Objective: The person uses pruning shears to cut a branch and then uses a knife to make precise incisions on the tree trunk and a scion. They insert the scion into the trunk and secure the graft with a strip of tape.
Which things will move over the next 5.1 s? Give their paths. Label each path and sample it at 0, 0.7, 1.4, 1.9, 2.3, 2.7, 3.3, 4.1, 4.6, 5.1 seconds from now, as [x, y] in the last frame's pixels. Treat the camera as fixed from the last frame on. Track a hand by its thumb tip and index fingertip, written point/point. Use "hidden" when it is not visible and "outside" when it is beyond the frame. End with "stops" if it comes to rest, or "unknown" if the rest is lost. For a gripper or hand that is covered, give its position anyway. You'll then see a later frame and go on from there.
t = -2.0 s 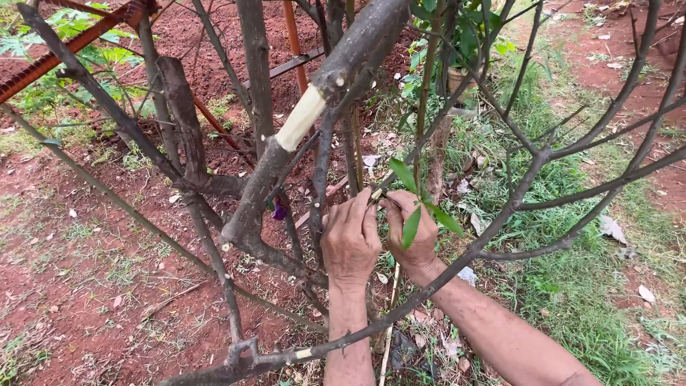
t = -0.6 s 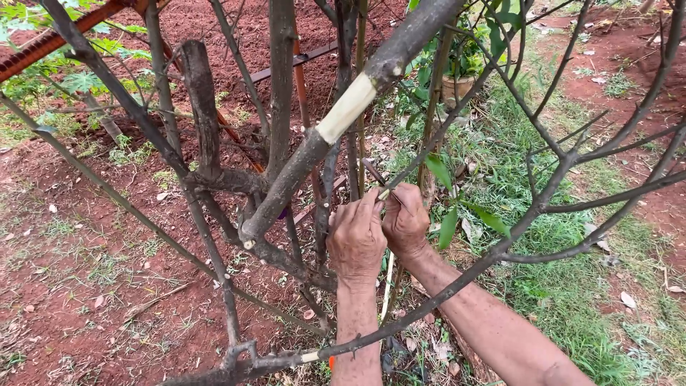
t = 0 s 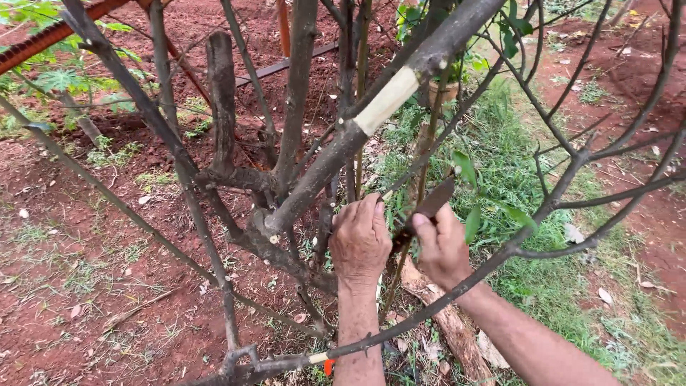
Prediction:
knife with steel blade and brown handle: [422, 212] [558, 357] [475, 185] [487, 180] [483, 185] [490, 191] [435, 190] [380, 189] [363, 195] hidden
left hand: [379, 205]/[377, 196] [378, 207]/[375, 196] [373, 208]/[373, 214] [377, 206]/[375, 196] [376, 206]/[374, 196] [377, 206]/[375, 190] [374, 207]/[377, 181] [373, 206]/[374, 194] stops
right hand: [418, 216]/[417, 222] [612, 385]/[553, 334] [396, 205]/[414, 216] [402, 179]/[415, 203] [399, 187]/[412, 205] [402, 184]/[417, 206] [418, 182]/[423, 210] [408, 198]/[423, 213] [400, 191]/[409, 213] [413, 196]/[417, 222]

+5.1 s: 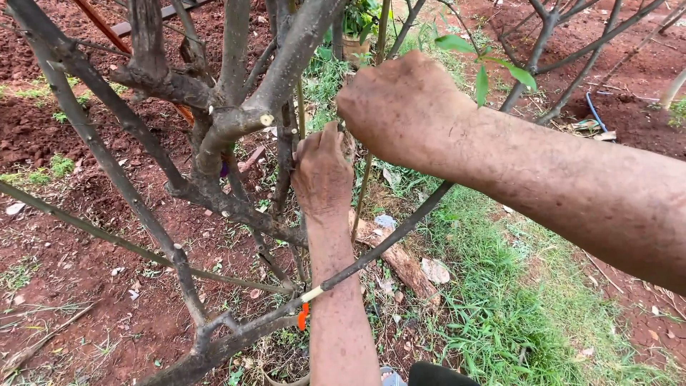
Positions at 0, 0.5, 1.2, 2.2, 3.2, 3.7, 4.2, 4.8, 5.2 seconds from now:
knife with steel blade and brown handle: hidden hidden [332, 118] [504, 260] [406, 141] [329, 95] [323, 92] [326, 115] [327, 122]
left hand: [337, 136]/[333, 123] [337, 136]/[334, 123] [336, 135]/[329, 125] [346, 120]/[345, 115] [344, 131]/[339, 123] [346, 128]/[335, 119] [338, 130]/[332, 119] [334, 128]/[327, 126] [330, 129]/[320, 119]
right hand: [387, 106]/[396, 132] [375, 115]/[387, 135] [357, 143]/[367, 137] [520, 275]/[497, 247] [412, 143]/[403, 148] [339, 98]/[330, 92] [328, 89]/[318, 95] [324, 107]/[318, 108] [325, 108]/[319, 109]

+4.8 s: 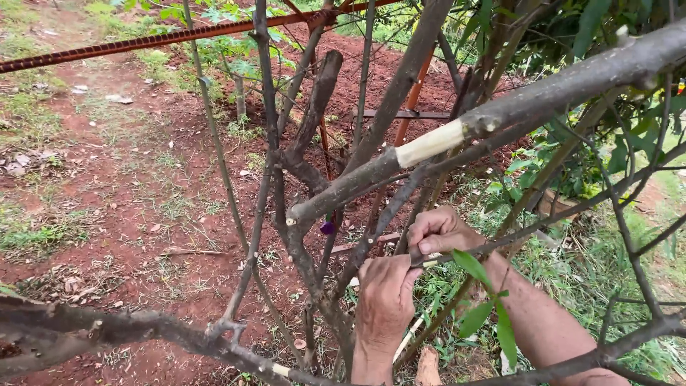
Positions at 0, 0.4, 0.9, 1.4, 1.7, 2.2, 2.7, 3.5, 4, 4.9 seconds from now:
knife with steel blade and brown handle: [417, 256] [412, 262] [413, 262] [412, 259] [412, 260] [413, 259] [412, 260] [411, 273] [418, 272] [427, 252]
left hand: [417, 271]/[414, 265] [412, 269]/[412, 255] [406, 268]/[408, 246] [403, 267]/[406, 241] [403, 268]/[405, 241] [403, 267]/[406, 240] [399, 268]/[405, 242] [395, 276]/[402, 252] [398, 275]/[410, 249] [405, 270]/[421, 252]
right hand: [420, 248]/[415, 246] [419, 250]/[413, 248] [419, 248]/[413, 246] [419, 247]/[415, 245] [418, 247]/[416, 247] [419, 246]/[419, 246] [417, 249]/[420, 249] [411, 262]/[411, 262] [423, 259]/[417, 257] [431, 246]/[424, 246]

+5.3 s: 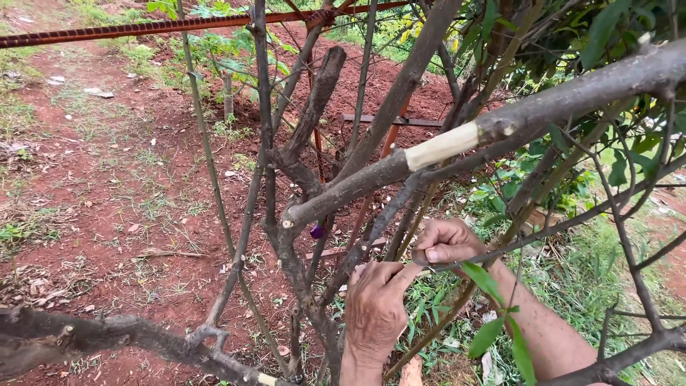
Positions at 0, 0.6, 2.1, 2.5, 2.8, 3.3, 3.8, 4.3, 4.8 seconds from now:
knife with steel blade and brown handle: [420, 257] [412, 253] [405, 271] [408, 271] [414, 270] [406, 270] [405, 279] [417, 282] [423, 241]
left hand: [401, 276]/[417, 257] [408, 279]/[410, 269] [413, 277]/[386, 250] [402, 276]/[404, 263] [399, 276]/[407, 262] [398, 275]/[398, 248] [408, 278]/[399, 253] [398, 280]/[413, 253] [427, 288]/[417, 262]
right hand: [428, 254]/[428, 255] [418, 249]/[416, 248] [414, 262]/[412, 265] [414, 263]/[417, 264] [421, 262]/[422, 263] [411, 261]/[410, 257] [411, 264]/[410, 264] [418, 267]/[422, 265] [432, 242]/[424, 232]

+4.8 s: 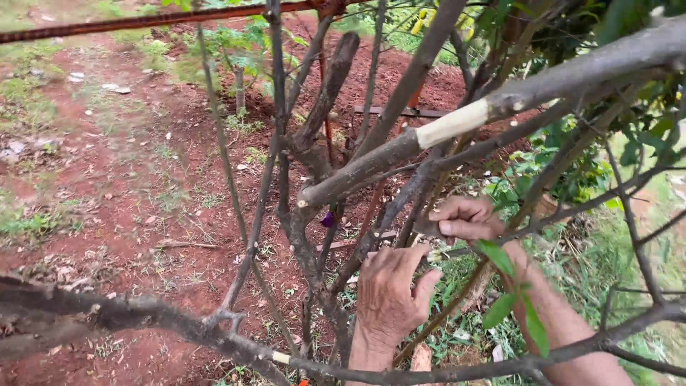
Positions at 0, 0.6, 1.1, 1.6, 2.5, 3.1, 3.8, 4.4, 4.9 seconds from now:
knife with steel blade and brown handle: [433, 228] [492, 361] [471, 315] [460, 316] [454, 295] [462, 306] [459, 283] [460, 286] [458, 304]
left hand: [436, 272]/[427, 248] [438, 256]/[445, 256] [429, 269]/[434, 261] [434, 267]/[435, 266] [431, 270]/[435, 260] stops
right hand: [442, 229]/[434, 219] [487, 364]/[494, 358] [472, 348]/[467, 341] [469, 345]/[464, 336] [453, 318]/[455, 330] [463, 317]/[461, 332] [457, 292]/[451, 303] [464, 292]/[454, 306] [464, 302]/[456, 320]

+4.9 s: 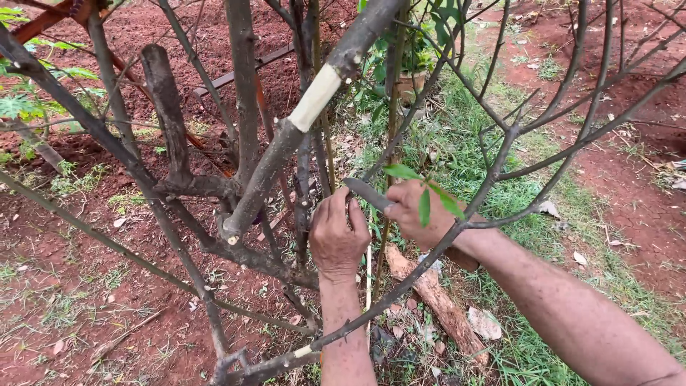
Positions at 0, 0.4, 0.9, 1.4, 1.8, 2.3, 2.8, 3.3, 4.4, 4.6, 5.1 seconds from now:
knife with steel blade and brown handle: [386, 206] [401, 206] [396, 200] [385, 196] [380, 192] [383, 188] [382, 190] [375, 212] [390, 214] [395, 215] [390, 218]
left hand: [352, 199]/[349, 189] [364, 186]/[361, 176] [349, 185]/[355, 180] [354, 193]/[354, 186] [356, 193]/[355, 183] [347, 201]/[350, 189] [360, 198]/[357, 192] [371, 208]/[354, 187] [365, 190]/[359, 182] [365, 190]/[360, 181] [360, 197]/[358, 189]
right hand: [389, 202]/[392, 217] [411, 224]/[413, 236] [409, 217]/[411, 236] [395, 202]/[391, 206] [391, 210]/[396, 216] [385, 186]/[380, 197] [393, 206]/[392, 212] [379, 221]/[380, 225] [389, 206]/[383, 211] [389, 206]/[388, 213] [385, 213]/[386, 220]

